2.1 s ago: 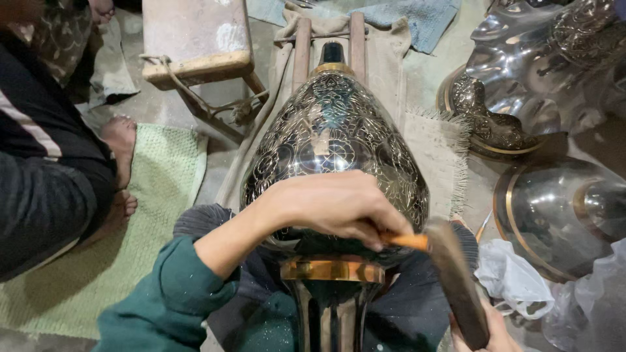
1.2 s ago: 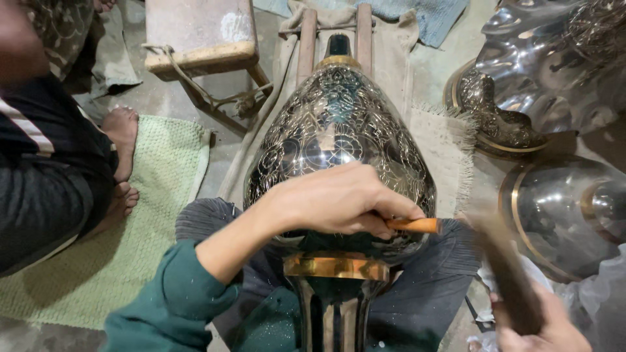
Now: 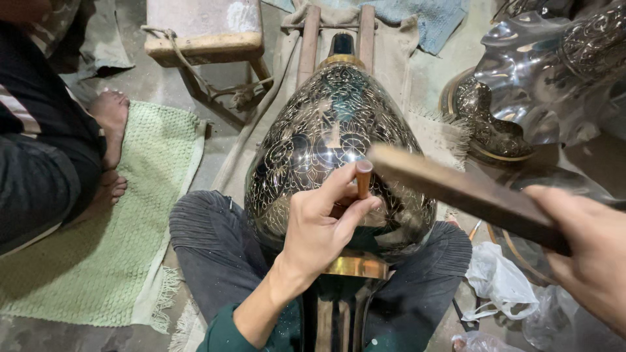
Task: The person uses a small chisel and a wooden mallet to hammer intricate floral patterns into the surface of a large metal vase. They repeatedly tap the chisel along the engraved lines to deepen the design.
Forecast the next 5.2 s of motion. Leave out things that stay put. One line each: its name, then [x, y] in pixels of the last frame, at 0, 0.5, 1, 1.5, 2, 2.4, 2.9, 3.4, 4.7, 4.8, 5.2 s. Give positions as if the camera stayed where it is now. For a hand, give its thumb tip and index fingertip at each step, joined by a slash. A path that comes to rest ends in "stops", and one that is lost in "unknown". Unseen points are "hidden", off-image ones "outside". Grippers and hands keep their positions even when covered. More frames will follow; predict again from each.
small orange-handled chisel: [363, 184] [369, 186] [370, 190] [330, 162] [406, 214] [412, 234] [403, 213] [402, 221] [386, 224] stops
flat wooden mallet stick: [474, 198] [485, 174] [475, 189] [581, 223] [443, 261] [486, 282] [574, 318] [491, 253] [487, 256] [508, 254] [576, 269]
left hand: [373, 201]/[365, 164] [376, 203]/[373, 165] [373, 204]/[373, 169] [352, 183]/[344, 155] [396, 231]/[428, 205] [391, 245]/[431, 228] [396, 232]/[424, 202] [397, 236]/[424, 216] [383, 241]/[391, 223] [382, 242]/[398, 221] [376, 244]/[396, 224]
right hand: [540, 244]/[524, 195] [544, 227]/[533, 179] [552, 235]/[533, 183] [526, 274]/[545, 267] [446, 308]/[464, 276] [473, 302]/[500, 284] [527, 300]/[537, 304] [515, 291]/[531, 261] [552, 294]/[545, 253] [547, 289]/[543, 253] [540, 290]/[552, 256]

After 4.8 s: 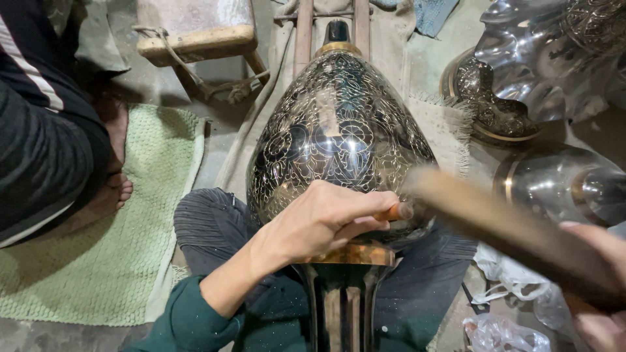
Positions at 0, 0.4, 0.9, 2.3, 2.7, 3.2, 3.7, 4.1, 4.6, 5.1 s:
small orange-handled chisel: [388, 213] [385, 216] [392, 223] [392, 235] [378, 231] [362, 185] [365, 193] [410, 195] [397, 196] [377, 190]
flat wooden mallet stick: [514, 238] [583, 249] [546, 249] [603, 303] [468, 266] [457, 213] [478, 201] [542, 215] [522, 237] [529, 208]
left hand: [382, 230]/[398, 208] [377, 233]/[396, 211] [377, 235]/[392, 217] [375, 241]/[394, 217] [358, 236]/[375, 222] [375, 197]/[363, 165] [381, 199]/[373, 173] [403, 213]/[432, 181] [391, 216]/[411, 184] [381, 208]/[393, 174]
right hand: [555, 272]/[549, 235] [547, 273]/[559, 237] [540, 280]/[547, 248] [546, 277]/[583, 257] [531, 315]/[519, 257] [500, 259]/[500, 206] [548, 236]/[565, 180] [563, 279]/[563, 221] [559, 283]/[564, 228] [554, 260]/[550, 208]

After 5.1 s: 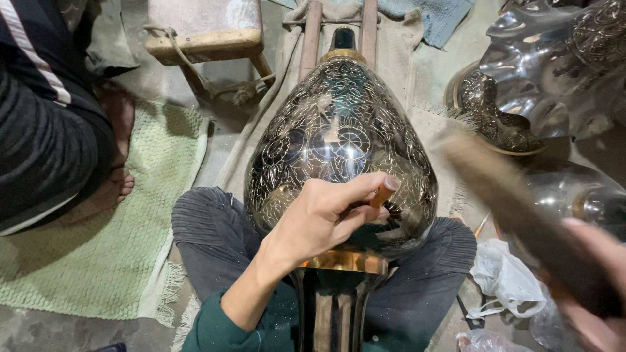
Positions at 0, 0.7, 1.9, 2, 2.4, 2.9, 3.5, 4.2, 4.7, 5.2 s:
small orange-handled chisel: [379, 197] hidden [370, 199] [380, 202] [385, 207] [389, 213] [421, 202] [424, 222] [423, 226] [355, 171]
flat wooden mallet stick: [530, 223] [419, 247] [482, 212] [473, 215] [528, 231] [488, 251] [461, 242] [536, 289] [522, 291] [456, 232]
left hand: [382, 215]/[396, 182] [348, 230]/[340, 209] [371, 213]/[368, 189] [377, 220]/[385, 194] [382, 223]/[400, 196] [383, 229]/[407, 191] [414, 221]/[446, 186] [406, 237]/[448, 215] [402, 239]/[444, 219] [369, 187]/[357, 152]
right hand: [553, 276]/[552, 224] [556, 272]/[521, 227] [549, 262]/[540, 200] [538, 267]/[529, 205] [536, 272]/[558, 228] [538, 285]/[551, 244] [461, 297]/[483, 253] [477, 300]/[496, 294] [469, 311]/[503, 292] [488, 279]/[496, 231]

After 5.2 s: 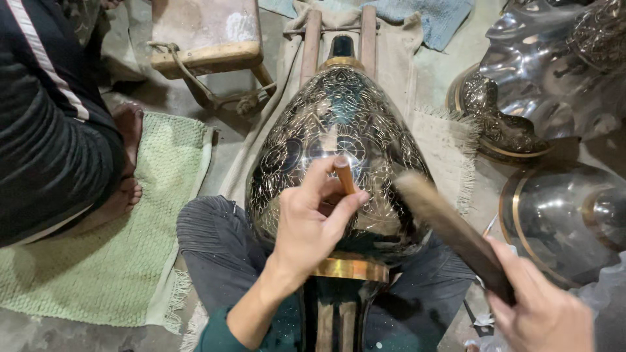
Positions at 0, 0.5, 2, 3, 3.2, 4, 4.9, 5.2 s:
small orange-handled chisel: [346, 180] [353, 185] [343, 197] [409, 203] [409, 211] [413, 207] [352, 176] [353, 178]
flat wooden mallet stick: [456, 237] [474, 176] [458, 181] [497, 256] [561, 313] [568, 291] [493, 188] [496, 136]
left hand: [362, 195]/[348, 162] [359, 199]/[352, 160] [359, 202]/[346, 177] [399, 226]/[422, 198] [394, 233]/[429, 209] [401, 227]/[432, 205] [358, 191]/[354, 150] [361, 196]/[353, 157]
right hand: [491, 283]/[496, 235] [553, 208]/[532, 140] [569, 199]/[533, 140] [512, 300]/[530, 272] [504, 303]/[526, 298] [504, 297]/[555, 283] [545, 243]/[541, 181] [561, 189]/[559, 131]

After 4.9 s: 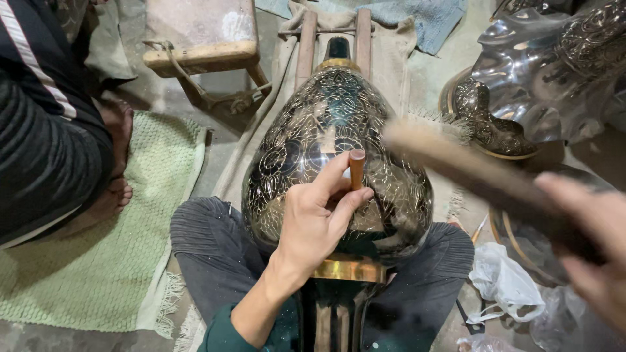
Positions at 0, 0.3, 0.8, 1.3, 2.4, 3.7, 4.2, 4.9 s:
small orange-handled chisel: [356, 175] [356, 176] [352, 180] [333, 168] [416, 221] [333, 213] [332, 220] [334, 224]
flat wooden mallet stick: [492, 189] [496, 137] [486, 123] [496, 205] [485, 261] [457, 180] [410, 191] [451, 205]
left hand: [361, 190]/[359, 148] [364, 195]/[357, 155] [366, 194]/[353, 158] [351, 179]/[336, 144] [399, 238]/[440, 217] [353, 208]/[332, 205] [350, 211]/[339, 204] [354, 216]/[349, 214]
right hand: [543, 243]/[540, 182] [559, 190]/[557, 134] [554, 169]/[560, 108] [572, 261]/[560, 192] [486, 297]/[511, 273] [523, 229]/[522, 163] [546, 215]/[488, 162] [552, 227]/[507, 167]

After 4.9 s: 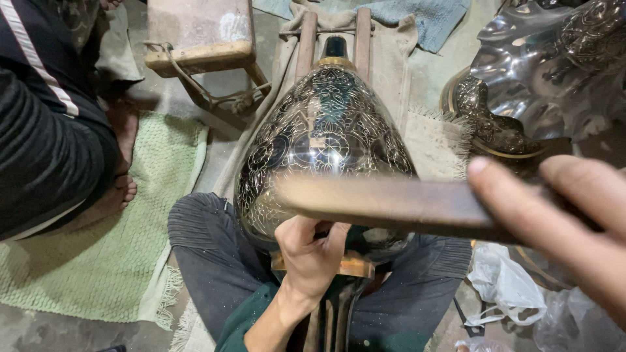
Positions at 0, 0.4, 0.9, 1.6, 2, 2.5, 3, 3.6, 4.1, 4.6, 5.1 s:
small orange-handled chisel: [324, 224] [327, 223] [331, 222] [259, 161] [217, 154] [228, 149] [222, 162] [205, 164] [356, 180] [396, 178] [406, 186]
flat wooden mallet stick: [430, 205] [388, 226] [361, 274] [464, 258] [417, 288] [406, 293] [406, 293] [406, 293] [439, 282] [437, 231] [539, 208]
left hand: [344, 216]/[339, 214] [341, 230]/[327, 219] [356, 219]/[346, 205] [280, 170]/[273, 159] [233, 151]/[226, 147] [238, 147]/[235, 144] [234, 159]/[231, 156] [223, 160]/[214, 156] [365, 206]/[370, 169] [395, 202]/[413, 157] [399, 209]/[425, 178]
right hand: [540, 229]/[492, 168] [530, 227]/[493, 176] [536, 242]/[500, 198] [431, 284]/[446, 277] [403, 297]/[427, 284] [443, 205]/[422, 199] [445, 185]/[418, 179] [429, 243]/[444, 232] [436, 290]/[446, 274] [441, 275]/[461, 253] [516, 246]/[537, 223]

